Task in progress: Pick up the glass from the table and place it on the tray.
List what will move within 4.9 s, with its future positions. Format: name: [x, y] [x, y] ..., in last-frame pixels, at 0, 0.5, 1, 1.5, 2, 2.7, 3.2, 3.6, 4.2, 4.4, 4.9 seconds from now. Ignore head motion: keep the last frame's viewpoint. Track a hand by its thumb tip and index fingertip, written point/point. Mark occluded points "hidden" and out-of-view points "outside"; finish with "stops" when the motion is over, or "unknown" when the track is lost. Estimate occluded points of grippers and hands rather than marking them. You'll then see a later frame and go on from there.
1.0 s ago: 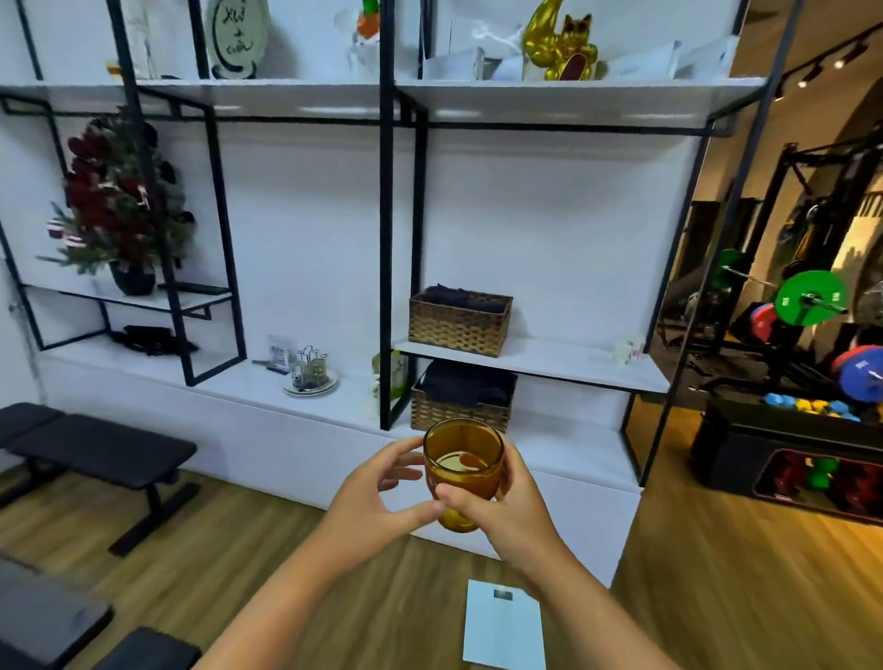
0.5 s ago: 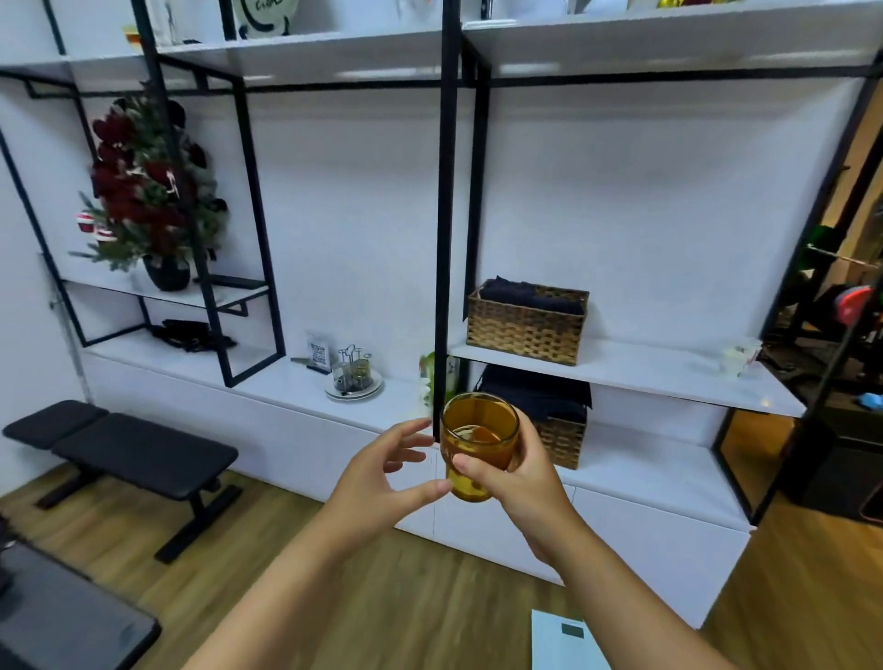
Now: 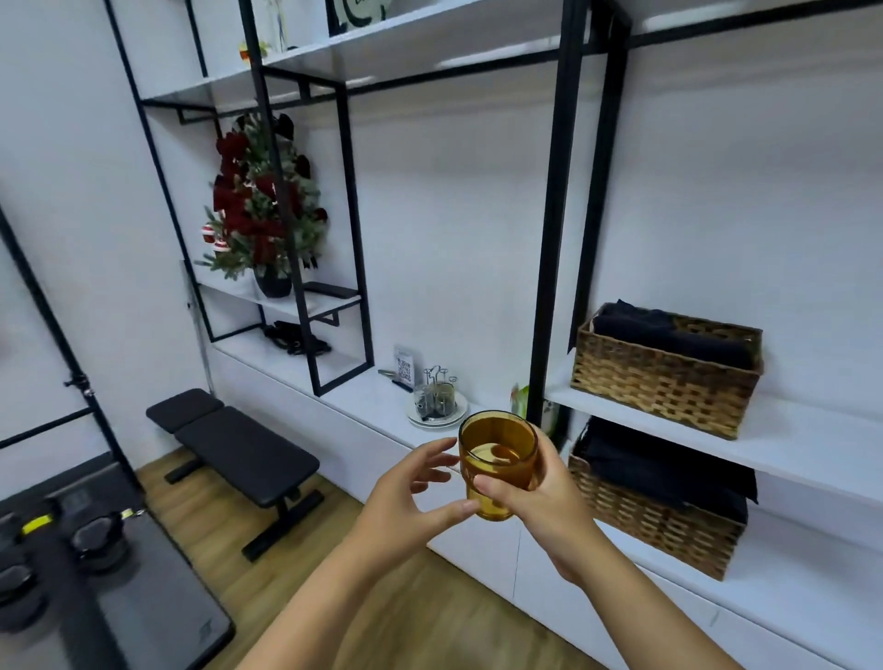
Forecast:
amber glass with brown sleeve: [498, 463] [462, 393] [395, 337] [379, 306] [390, 281] [395, 298] [406, 301] [415, 316] [409, 336] [409, 342] [413, 362]
left hand: [479, 495]/[457, 432] [468, 409]/[446, 370] [408, 353]/[391, 322] [387, 319]/[378, 296] [400, 287]/[389, 272] [397, 302]/[389, 287] [402, 306]/[406, 294] [415, 325]/[415, 313] [414, 338]/[410, 332] [415, 345]/[410, 338] [418, 366]/[415, 357]
right hand: [472, 482]/[501, 425] [448, 411]/[462, 375] [383, 349]/[396, 325] [372, 310]/[381, 304] [395, 275]/[396, 286] [409, 299]/[396, 303] [410, 297]/[420, 297] [403, 316]/[419, 305] [411, 337]/[421, 332] [415, 343]/[422, 338] [417, 374]/[435, 363]

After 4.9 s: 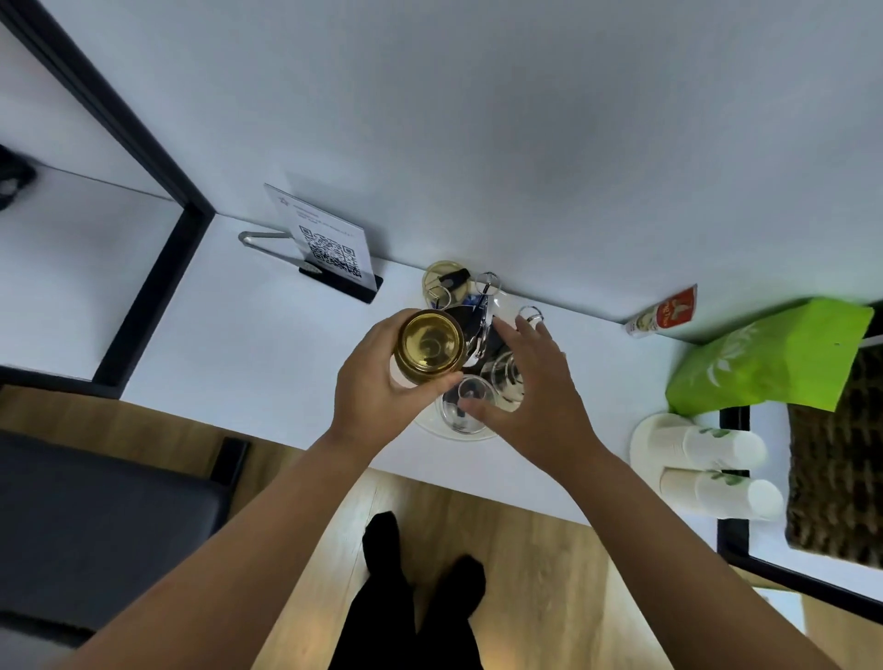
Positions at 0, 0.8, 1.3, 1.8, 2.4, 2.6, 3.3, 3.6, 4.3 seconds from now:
left hand: [462, 377]/[423, 314] [452, 370]/[424, 312] [440, 381]/[425, 323] [434, 388]/[427, 328] [434, 385]/[417, 310] [449, 393]/[431, 324] [457, 372]/[448, 327] [454, 371]/[446, 327] [433, 363]/[439, 318]
right hand: [461, 398]/[498, 318] [445, 409]/[475, 322] [443, 406]/[473, 319] [441, 404]/[472, 320] [442, 402]/[473, 330] [460, 394]/[497, 328] [484, 395]/[513, 345] [485, 394]/[515, 343] [502, 402]/[547, 331]

